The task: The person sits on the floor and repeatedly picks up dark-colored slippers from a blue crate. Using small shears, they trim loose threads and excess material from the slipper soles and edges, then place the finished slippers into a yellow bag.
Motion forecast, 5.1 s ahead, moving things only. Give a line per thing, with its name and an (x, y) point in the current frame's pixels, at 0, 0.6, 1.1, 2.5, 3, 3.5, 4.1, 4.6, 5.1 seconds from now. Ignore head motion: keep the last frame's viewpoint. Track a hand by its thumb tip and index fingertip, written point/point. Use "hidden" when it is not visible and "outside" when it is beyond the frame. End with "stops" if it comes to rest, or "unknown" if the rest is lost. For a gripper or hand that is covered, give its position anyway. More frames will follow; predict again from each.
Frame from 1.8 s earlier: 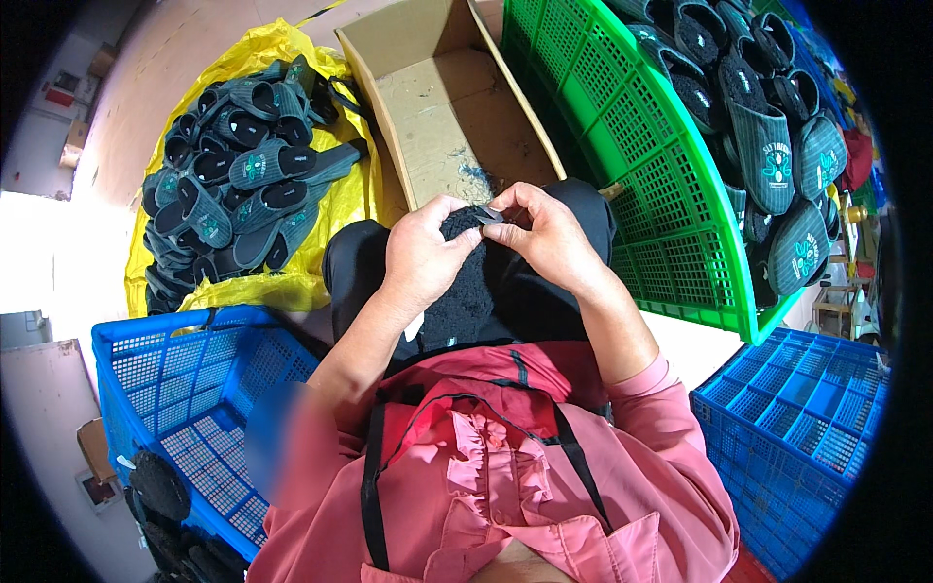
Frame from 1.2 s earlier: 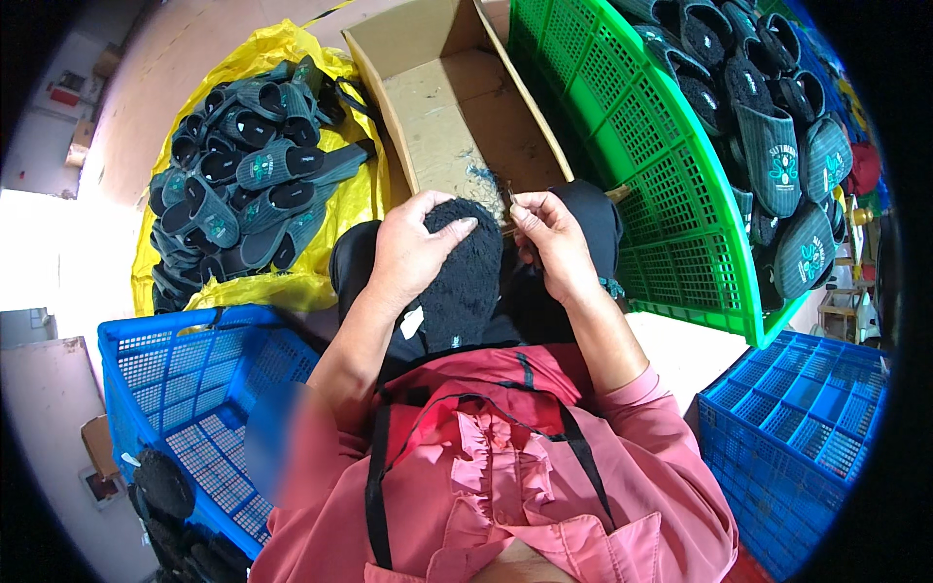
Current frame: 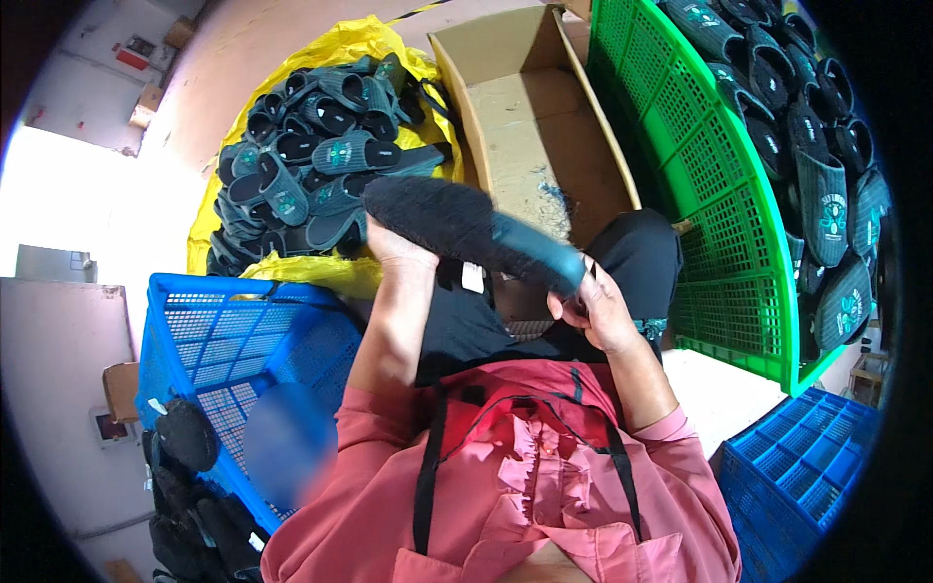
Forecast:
dark green slipper with black fleece lining: (469, 229) (493, 223) (475, 257) (430, 273) (428, 272) (428, 272) (433, 274) (442, 284) (442, 285)
small metal thread shears: (590, 273) (615, 245) (572, 256) (496, 281) (497, 279) (496, 281) (547, 261) stops
left hand: (369, 197)/(395, 180) (393, 207)/(423, 188) (453, 266)/(444, 263) (478, 270)/(476, 270) (478, 271)/(477, 270) (477, 272)/(476, 271) (493, 256)/(491, 253) (505, 259)/(502, 252) (505, 254)/(499, 250)
right hand: (581, 269)/(553, 260) (600, 234)/(595, 247) (550, 245)/(548, 262) (496, 293)/(514, 282) (495, 291)/(512, 283) (495, 291)/(511, 285) (520, 270)/(523, 261) stops

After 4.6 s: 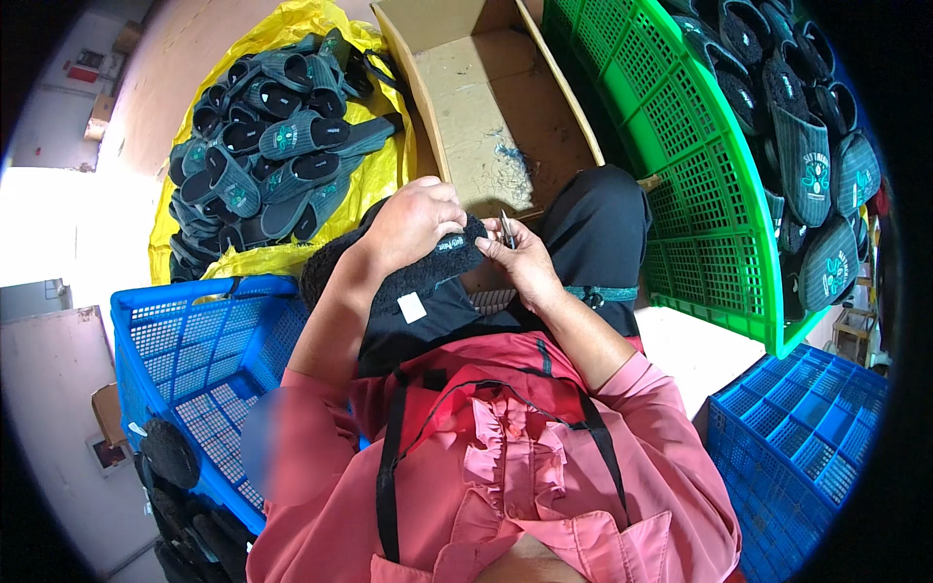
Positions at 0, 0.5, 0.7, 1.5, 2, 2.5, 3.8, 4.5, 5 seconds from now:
dark green slipper with black fleece lining: (397, 262) (396, 263) (396, 267) (396, 267) (401, 264) (405, 262) (431, 199) (468, 230) (421, 190)
small metal thread shears: (506, 230) (505, 231) (497, 225) (479, 237) (479, 236) (494, 231) (517, 222) (538, 215) (542, 218)
right hand: (476, 242)/(481, 230) (478, 239)/(485, 227) (485, 238)/(497, 224) (478, 248)/(488, 243) (477, 248)/(487, 244) (472, 244)/(476, 237) (507, 216)/(503, 223) (518, 212)/(511, 209) (507, 225)/(511, 201)

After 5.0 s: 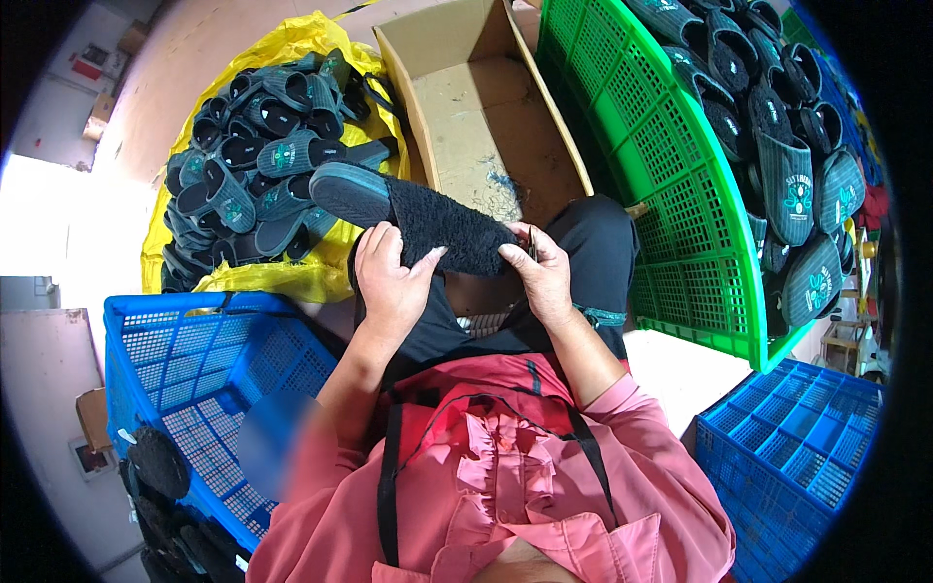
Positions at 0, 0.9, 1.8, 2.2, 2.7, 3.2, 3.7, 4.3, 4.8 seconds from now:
dark green slipper with black fleece lining: (417, 216) (458, 222) (413, 288) (404, 282) (405, 277) (397, 273) (393, 267) (401, 250) (382, 278)
small metal thread shears: (532, 245) hidden hidden (438, 234) (447, 237) (455, 241) hidden hidden (441, 245)
left hand: (432, 251)/(409, 242) (467, 242)/(444, 238) (394, 280)/(389, 282) (378, 254)/(364, 255) (413, 315)/(391, 285) (383, 294)/(364, 295) (360, 280)/(347, 265) (381, 254)/(376, 249) (361, 257)/(360, 252)
right hand: (499, 251)/(503, 228) (529, 249)/(531, 226) (421, 327)/(428, 291) (404, 269)/(409, 249) (411, 247)/(405, 245) (412, 254)/(413, 244) (401, 263)/(416, 250) (394, 262)/(414, 246) (412, 263)/(414, 245)

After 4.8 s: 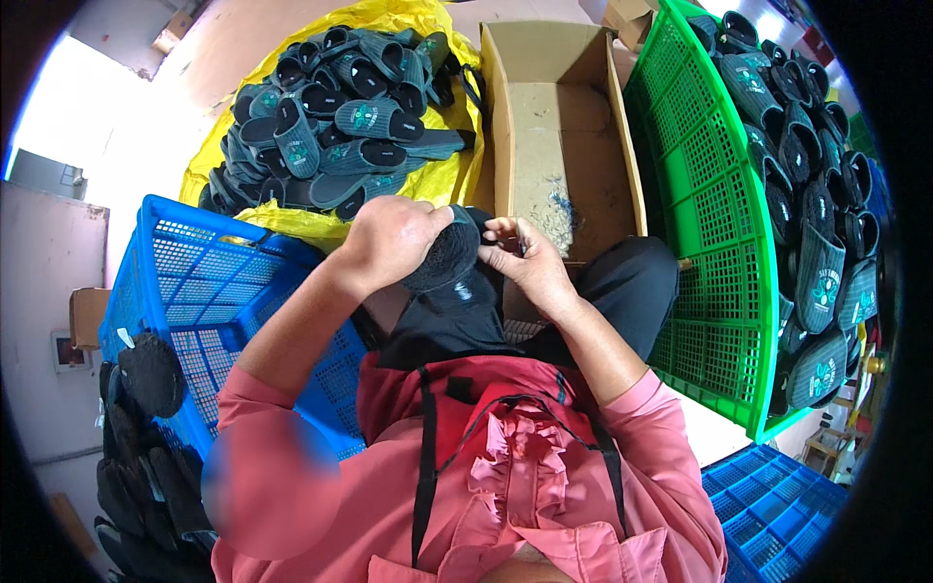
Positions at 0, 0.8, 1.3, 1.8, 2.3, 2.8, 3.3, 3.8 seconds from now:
dark green slipper with black fleece lining: (449, 257) (435, 264) (444, 237) (444, 225) (458, 215) (459, 212) (477, 200) (472, 216)
small metal thread shears: (513, 242) (484, 244) (498, 225) (498, 223) (510, 223) (498, 224) (510, 231) (579, 241)
left hand: (436, 230)/(435, 225) (442, 304)/(440, 266) (460, 261)/(459, 246) (449, 253)/(455, 233) (483, 227)/(485, 213) (470, 257)/(469, 236) (509, 211)/(512, 176) (506, 222)/(512, 189)
right hand: (481, 251)/(487, 235) (472, 253)/(476, 240) (481, 240)/(486, 238) (475, 237)/(477, 232) (488, 240)/(490, 232) (487, 238)/(486, 232) (497, 250)/(500, 243) (553, 234)/(544, 223)

